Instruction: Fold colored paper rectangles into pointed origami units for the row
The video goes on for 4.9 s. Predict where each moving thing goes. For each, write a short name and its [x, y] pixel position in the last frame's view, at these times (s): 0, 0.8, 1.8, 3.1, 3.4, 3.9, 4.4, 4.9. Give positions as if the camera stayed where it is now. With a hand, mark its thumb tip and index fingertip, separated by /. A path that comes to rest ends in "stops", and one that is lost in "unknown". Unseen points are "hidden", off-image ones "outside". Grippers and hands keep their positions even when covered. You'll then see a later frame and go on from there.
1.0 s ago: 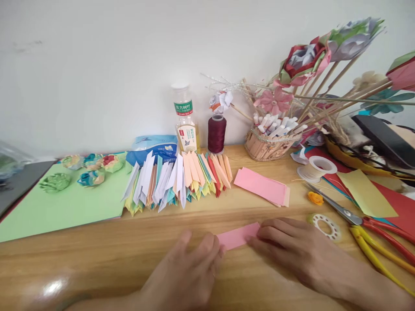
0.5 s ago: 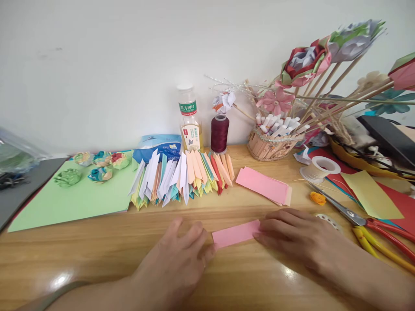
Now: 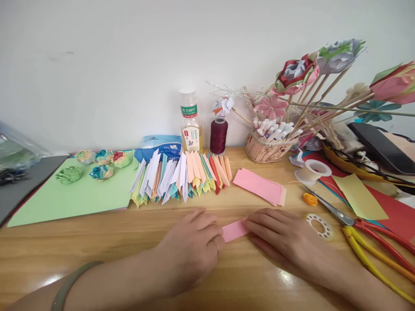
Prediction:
pink paper rectangle: [235, 231] [223, 212] [233, 233] [234, 228] [230, 243] [235, 231] [239, 217] [241, 218]
left hand: [224, 248]/[222, 245] [208, 210]/[217, 210] [220, 224]/[227, 229] [232, 225]/[222, 192] [239, 235]/[230, 202] [227, 234]/[231, 211] [221, 244]/[220, 243] [220, 244]/[219, 243]
right hand: [258, 236]/[246, 229] [253, 228]/[249, 233] [242, 227]/[242, 240] [243, 226]/[245, 227] [248, 238]/[230, 227] [247, 242]/[239, 240] [248, 230]/[241, 226] [238, 235]/[236, 240]

